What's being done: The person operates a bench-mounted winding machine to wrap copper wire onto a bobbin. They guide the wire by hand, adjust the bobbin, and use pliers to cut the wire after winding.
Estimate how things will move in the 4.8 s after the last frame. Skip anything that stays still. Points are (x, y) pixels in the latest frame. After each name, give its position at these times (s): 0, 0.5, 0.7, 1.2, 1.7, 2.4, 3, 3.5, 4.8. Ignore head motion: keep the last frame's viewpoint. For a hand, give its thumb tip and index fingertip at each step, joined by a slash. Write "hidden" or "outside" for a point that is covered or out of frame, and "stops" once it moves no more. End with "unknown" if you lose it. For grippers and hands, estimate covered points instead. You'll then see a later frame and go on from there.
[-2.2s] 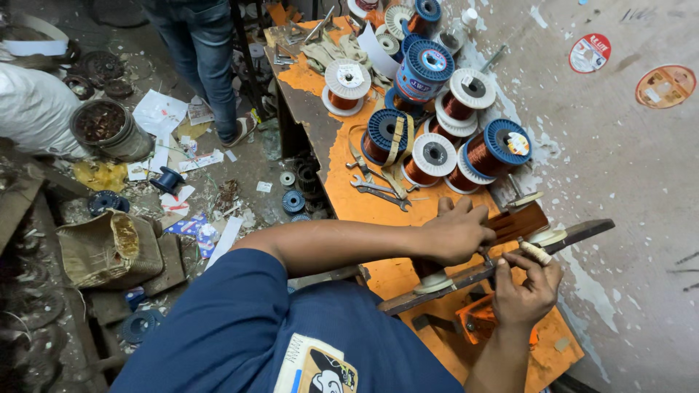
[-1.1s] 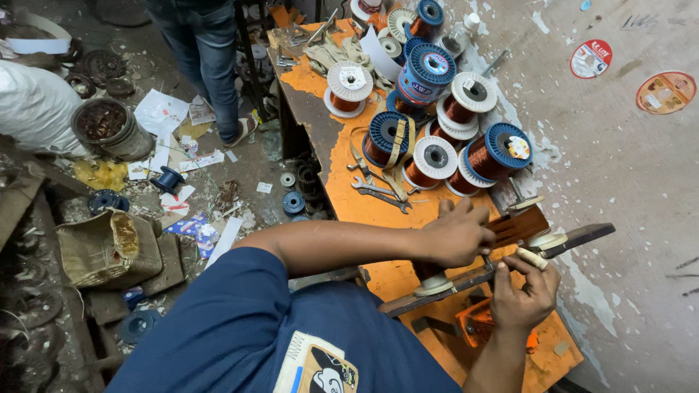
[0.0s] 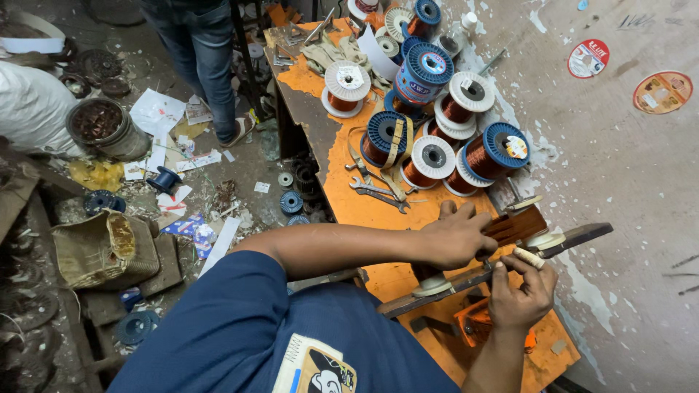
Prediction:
winding frame with copper coil: (495, 245) (507, 243) (514, 245) (558, 234) (659, 149) (656, 88) (524, 197) (537, 207) (517, 195)
orange crank handle: hidden hidden hidden hidden (649, 314) (649, 314) (567, 308) (546, 318) (586, 299)
left hand: (479, 252)/(492, 257) (499, 258)/(495, 249) (498, 262)/(500, 255) (543, 234)/(548, 230) (552, 128)/(553, 134) (521, 152)/(535, 151) (462, 220)/(462, 232) (442, 226)/(439, 235) (440, 209)/(438, 218)
right hand: (501, 264)/(507, 258) (513, 259)/(519, 254) (519, 262)/(525, 258) (566, 242)/(576, 240) outside outside (588, 277)/(598, 270) (553, 280)/(528, 299) (614, 249)/(626, 263)

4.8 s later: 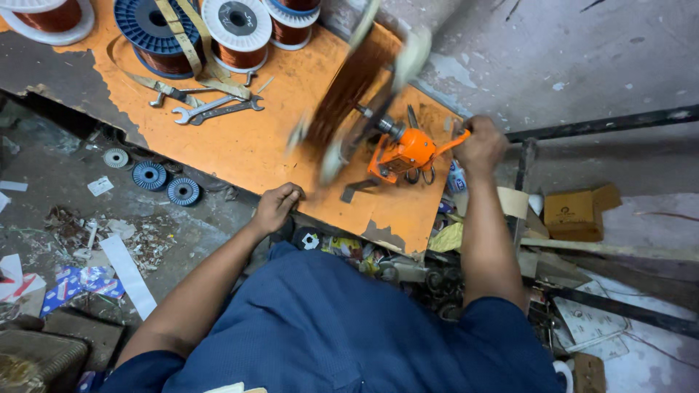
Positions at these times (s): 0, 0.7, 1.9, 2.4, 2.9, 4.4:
winding frame with copper coil: (355, 96) (344, 106) (340, 135) (345, 139) (345, 144) (353, 156)
orange crank handle: (451, 144) (406, 198) (408, 205) (440, 188) (415, 196) (429, 214)
left hand: (305, 185)/(311, 193) (284, 220)/(287, 229) (296, 235)/(300, 242) (303, 219)/(306, 224) (299, 234)/(302, 240) (308, 234)/(311, 239)
right hand: (453, 116)/(466, 122) (378, 228)/(392, 217) (381, 230)/(396, 223) (454, 183)/(460, 168) (386, 207)/(398, 203) (435, 226)/(461, 193)

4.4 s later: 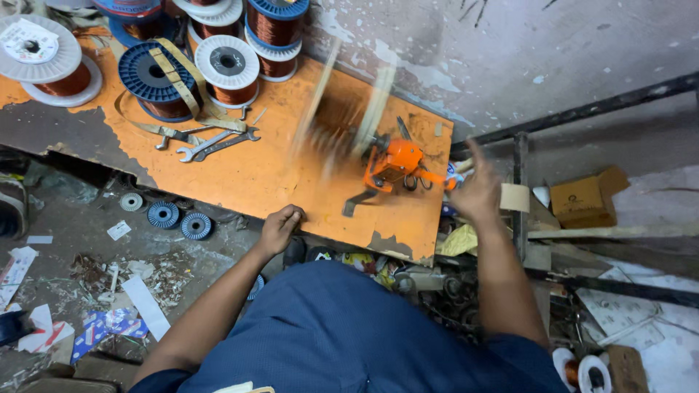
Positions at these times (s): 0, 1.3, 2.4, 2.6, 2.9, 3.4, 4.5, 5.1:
winding frame with copper coil: (344, 120) (348, 129) (343, 141) (338, 141) (337, 146) (337, 152) (332, 159) (345, 150)
orange crank handle: (437, 179) (436, 157) (407, 199) (402, 205) (421, 212) hidden (400, 212) (421, 176)
left hand: (303, 208)/(308, 214) (312, 219)/(316, 226) (308, 230)/(313, 236) (304, 235)/(308, 243) (304, 234)/(309, 241) (309, 235)/(315, 242) (307, 241)/(310, 247) (311, 234)/(313, 243)
right hand: (444, 180)/(468, 134) (437, 135)/(450, 109) (407, 172)/(429, 137) (385, 219)/(402, 191) (428, 225)/(446, 182) (411, 173)/(424, 139) (387, 222)/(400, 202) (429, 156)/(431, 127)

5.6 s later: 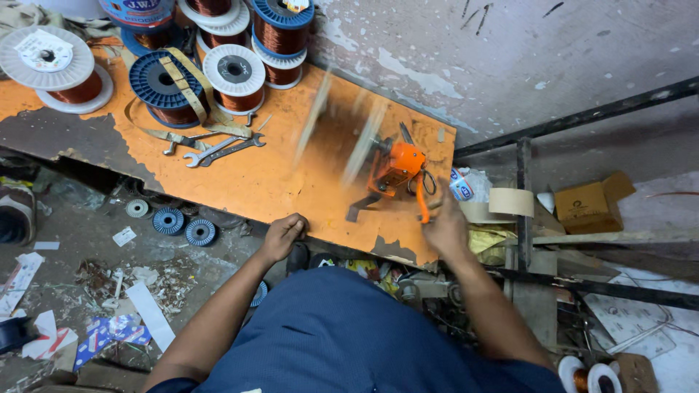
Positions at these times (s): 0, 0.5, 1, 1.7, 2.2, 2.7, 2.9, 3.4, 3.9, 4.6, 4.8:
winding frame with copper coil: (341, 129) (338, 132) (346, 122) (348, 124) (345, 132) (347, 137) (352, 138) (355, 129) (360, 125) (356, 137) (359, 129)
orange crank handle: (422, 199) (436, 150) (420, 203) (426, 204) (430, 205) (455, 159) (443, 164) (429, 210) (461, 180) (434, 190) (428, 202)
left hand: (306, 218)/(308, 229) (312, 219)/(314, 229) (307, 221)/(309, 232) (316, 222)/(316, 234) (314, 226)/(315, 236) (321, 224)/(322, 235) (323, 228)/(324, 238) (322, 234)/(321, 242) stops
right hand: (422, 218)/(444, 175) (441, 134)/(452, 94) (413, 225)/(421, 190) (425, 147)/(425, 128) (429, 225)/(437, 198) (458, 139)/(462, 118) (442, 141)/(437, 131) (425, 231)/(423, 218) (475, 164)/(475, 145) (417, 191)/(422, 185) (414, 216)/(425, 207)

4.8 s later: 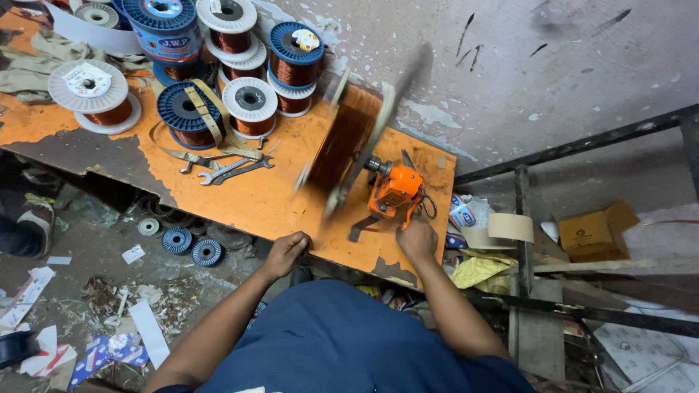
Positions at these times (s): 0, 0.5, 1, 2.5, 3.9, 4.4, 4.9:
winding frame with copper coil: (349, 144) (347, 152) (355, 143) (358, 169) stops
orange crank handle: (411, 211) (431, 215) (446, 185) (439, 238) stops
left hand: (310, 237)/(310, 247) (312, 239)/(313, 247) (316, 241)/(317, 249) (316, 249)/(317, 255) (311, 257)/(314, 264) (312, 258)/(315, 266) (311, 266)/(313, 272)
right hand: (398, 226)/(410, 218) (439, 222)/(443, 214) (455, 172)/(459, 165) (494, 189)/(515, 173) unknown

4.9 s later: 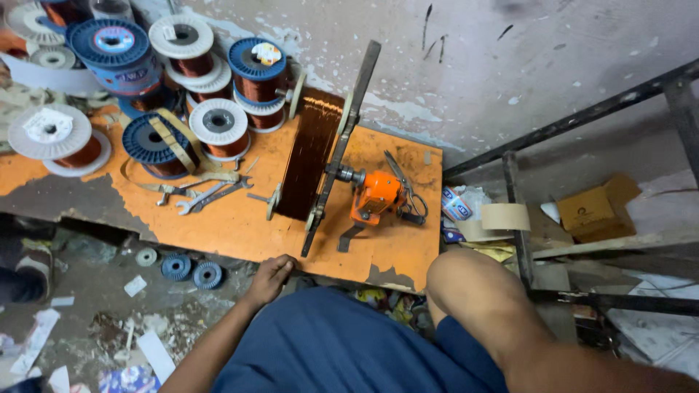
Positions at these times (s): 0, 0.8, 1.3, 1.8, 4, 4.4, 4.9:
winding frame with copper coil: (312, 158) (315, 180) (312, 177) (312, 190) (284, 166) (295, 222) (293, 265)
left hand: (293, 263)/(297, 269) (257, 329)/(261, 331) (248, 353)/(250, 357) (225, 355)/(223, 353) (159, 121)/(161, 121) outside outside
right hand: outside (353, 164)/(345, 140) (354, 177)/(324, 170) (350, 178)/(332, 180) (323, 203)/(303, 196) (328, 213)/(315, 219) (330, 238)/(311, 244)

